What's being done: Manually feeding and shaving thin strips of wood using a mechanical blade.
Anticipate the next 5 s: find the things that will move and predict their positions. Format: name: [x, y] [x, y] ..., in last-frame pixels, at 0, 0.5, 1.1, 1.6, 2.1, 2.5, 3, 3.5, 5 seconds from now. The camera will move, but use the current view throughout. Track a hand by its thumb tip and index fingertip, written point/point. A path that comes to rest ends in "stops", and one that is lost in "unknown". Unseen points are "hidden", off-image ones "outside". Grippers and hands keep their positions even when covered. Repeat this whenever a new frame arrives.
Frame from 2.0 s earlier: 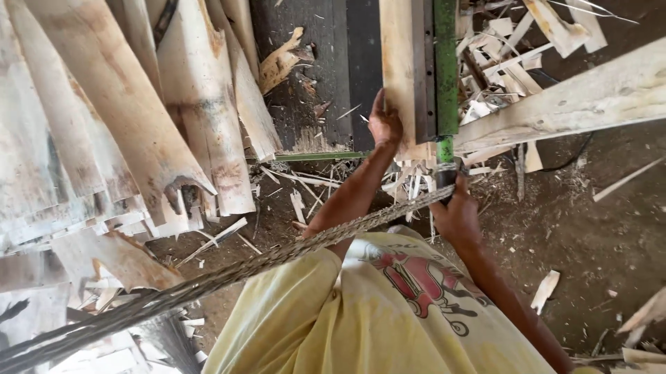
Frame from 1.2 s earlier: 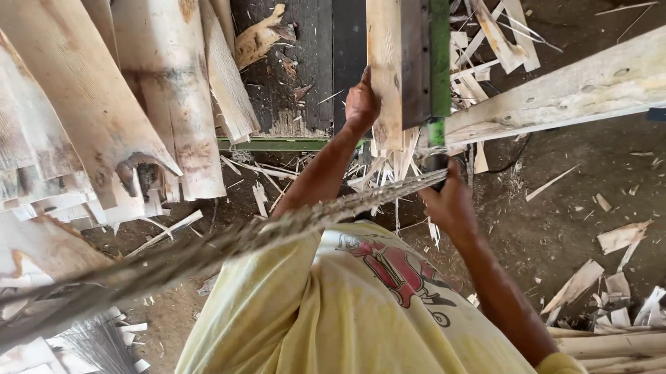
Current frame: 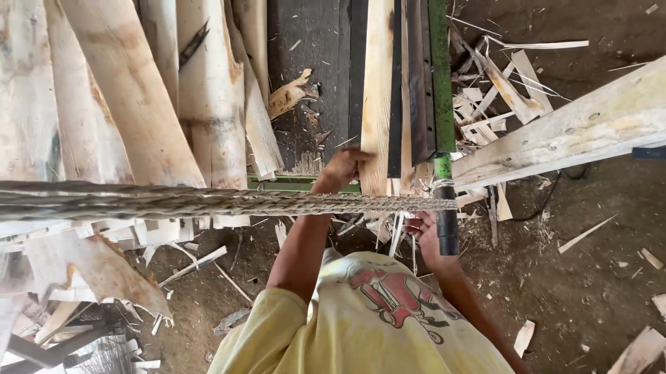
green cutter blade lever with black handle: [441, 109] [441, 109] [440, 138] [417, 116] [418, 136] [428, 126] [415, 124] [410, 123] [425, 132]
narrow pale veneer strip: [377, 93] [367, 136] [252, 100] [249, 125] [243, 119] [221, 94] [311, 101] [273, 141] [291, 159]
left hand: [372, 151]/[374, 153] [365, 108]/[366, 104] [311, 112]/[304, 110] [317, 123]/[314, 124] [310, 117]/[306, 117] [297, 130]/[292, 129] [288, 180]/[289, 182] [271, 158]/[295, 156] [299, 149]/[308, 148]
right hand: [440, 213]/[422, 212] [375, 225]/[373, 227] [459, 203]/[456, 184] [449, 204]/[448, 198] [412, 220]/[423, 204] [422, 218]/[433, 205] [426, 214]/[434, 202] [430, 217]/[440, 201] [432, 216]/[441, 201]

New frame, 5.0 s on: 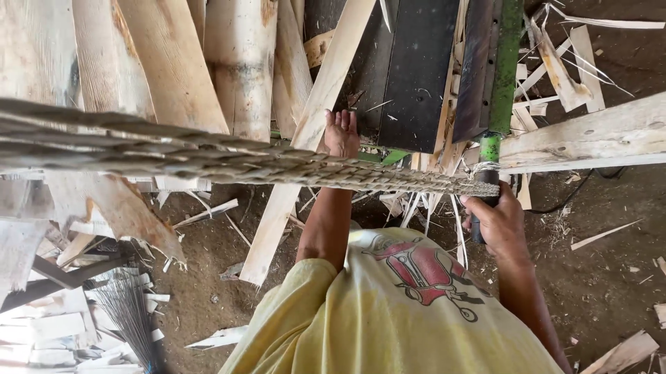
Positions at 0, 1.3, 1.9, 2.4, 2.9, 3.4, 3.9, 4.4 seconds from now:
green cutter blade lever with black handle: [499, 99] [484, 101] [457, 114] [486, 96] [494, 91] [483, 104] [476, 107] [478, 122]
narrow pale veneer strip: [315, 119] [257, 52] [248, 45] [377, 83] [416, 89] [434, 71] [436, 74] [433, 96]
left hand: [326, 110]/[335, 110] [253, 60]/[242, 58] [250, 51]/[235, 45] [356, 64]/[362, 64] [392, 182]/[388, 158] [416, 130]/[412, 94] [414, 127]/[416, 90] [413, 123]/[415, 90]
right hand: [464, 197]/[476, 183] [461, 202]/[472, 185] [429, 207]/[446, 197] [449, 201]/[464, 185] [448, 205]/[471, 181] [444, 208]/[468, 184] [439, 209]/[455, 191] [448, 211]/[460, 196]

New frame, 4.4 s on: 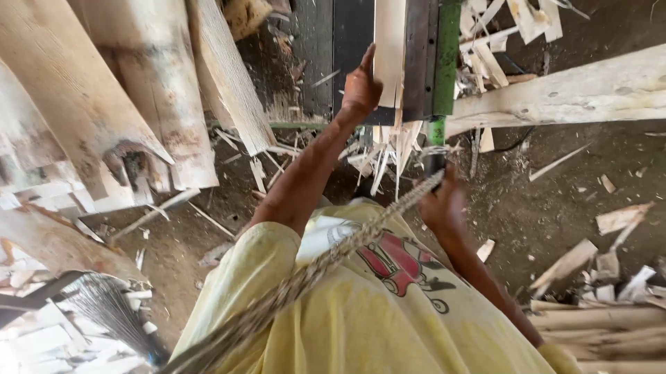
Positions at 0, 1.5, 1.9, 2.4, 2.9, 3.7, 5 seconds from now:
green cutter blade lever with black handle: [442, 83] [433, 84] [427, 83] stops
narrow pale veneer strip: [390, 50] [279, 54] [211, 68] [143, 12] stops
bunch of thin wood trimmings: [393, 143] [393, 143] [393, 143] [393, 143] [438, 85] [525, 55] [438, 61]
left hand: [373, 84]/[370, 45] [327, 150]/[330, 155] [245, 144]/[250, 142] [284, 114]/[260, 89] [317, 101]/[295, 81] [317, 98]/[295, 78] [314, 93]/[292, 74]
right hand: [420, 179]/[431, 162] [427, 182]/[434, 164] [448, 171]/[427, 160] [370, 166]/[365, 159] [362, 136]/[355, 136] [389, 127]/[390, 120] [377, 135]/[387, 135]

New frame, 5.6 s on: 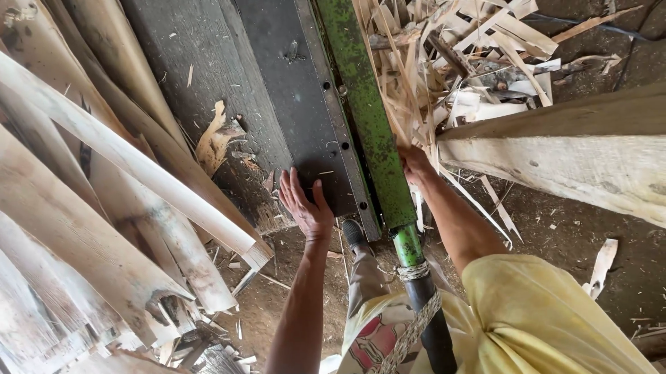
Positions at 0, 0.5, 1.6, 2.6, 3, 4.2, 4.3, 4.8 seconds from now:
green cutter blade lever with black handle: [377, 145] [377, 145] [377, 145] [377, 145] [377, 145] [436, 181] [432, 183] [432, 164]
wide veneer sheet with knot-notched end: [78, 239] [78, 239] [78, 239] [163, 197] [242, 178] [345, 98] [339, 100] [348, 80]
bunch of thin wood trimmings: [401, 99] [429, 62] hidden hidden hidden hidden hidden hidden
left hand: [317, 181]/[291, 168] [315, 184]/[288, 173] [158, 285]/[118, 299] [267, 308]/[286, 281] [307, 340]/[298, 309] [376, 236]/[380, 228] [357, 233]/[372, 220] [360, 187]/[357, 174]
right hand: [394, 147]/[395, 149] [445, 101]/[429, 97] [366, 255]/[363, 251] [251, 300]/[234, 275] [326, 277]/[319, 249] [469, 314]/[475, 256] [472, 312]/[475, 261] [462, 294]/[473, 245]

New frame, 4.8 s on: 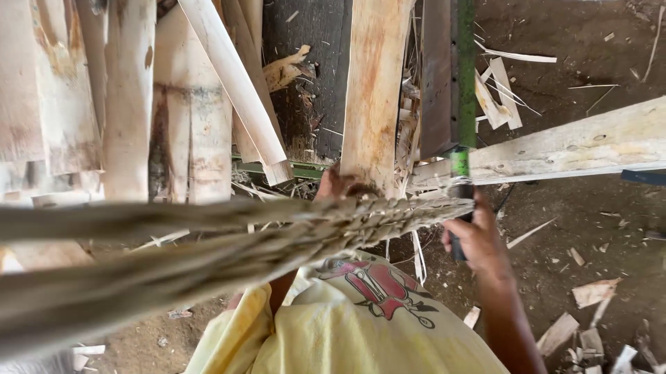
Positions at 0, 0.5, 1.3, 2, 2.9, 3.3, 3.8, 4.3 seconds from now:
green cutter blade lever with black handle: [461, 109] [454, 117] [447, 105] [451, 104] [454, 111] [470, 106] [465, 113] [470, 110]
wide veneer sheet with knot-notched end: [375, 99] [376, 105] [364, 89] [361, 76] [370, 103] [380, 115] [391, 122] [384, 129]
left hand: [353, 168]/[350, 163] [359, 163]/[356, 158] [344, 169]/[325, 151] [371, 163]/[359, 135] [353, 187]/[347, 165] [354, 213]/[351, 180] [363, 203]/[361, 204] [354, 218]/[353, 215]
right hand: [436, 216]/[448, 192] [441, 222]/[445, 203] [425, 215]/[435, 200] [420, 211]/[429, 197] [424, 214]/[431, 196] [448, 216]/[447, 203] [440, 215]/[444, 197] [452, 215]/[452, 199]

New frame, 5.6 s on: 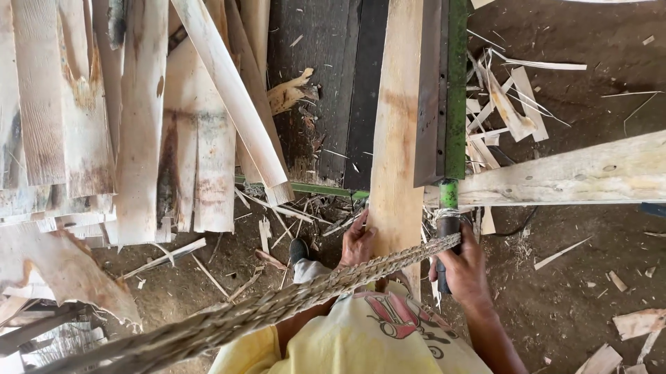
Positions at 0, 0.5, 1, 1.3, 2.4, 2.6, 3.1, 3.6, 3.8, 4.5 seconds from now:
green cutter blade lever with black handle: [453, 130] [452, 128] [447, 119] [452, 129] [444, 140] [444, 142] [443, 144] [448, 149] [430, 147] [449, 142]
wide veneer sheet with knot-notched end: [399, 140] [399, 146] [398, 135] [408, 141] [398, 122] [397, 125] [394, 132] [397, 140] [396, 136] [382, 125]
left hand: [372, 234]/[366, 215] [376, 237]/[369, 218] [380, 234]/[373, 213] [386, 233]/[384, 211] [385, 154]/[381, 135] [385, 148]/[380, 126] [377, 154]/[375, 123] [382, 157]/[377, 125] [384, 155]/[382, 125] [373, 159]/[372, 148]
right hand: [431, 245]/[430, 238] [438, 237]/[442, 222] [431, 238]/[449, 209] [429, 240]/[448, 212] [422, 234]/[444, 207] [424, 234]/[446, 205] [428, 240]/[449, 209] [429, 234]/[455, 207] [409, 236]/[435, 210] [443, 234]/[445, 211]

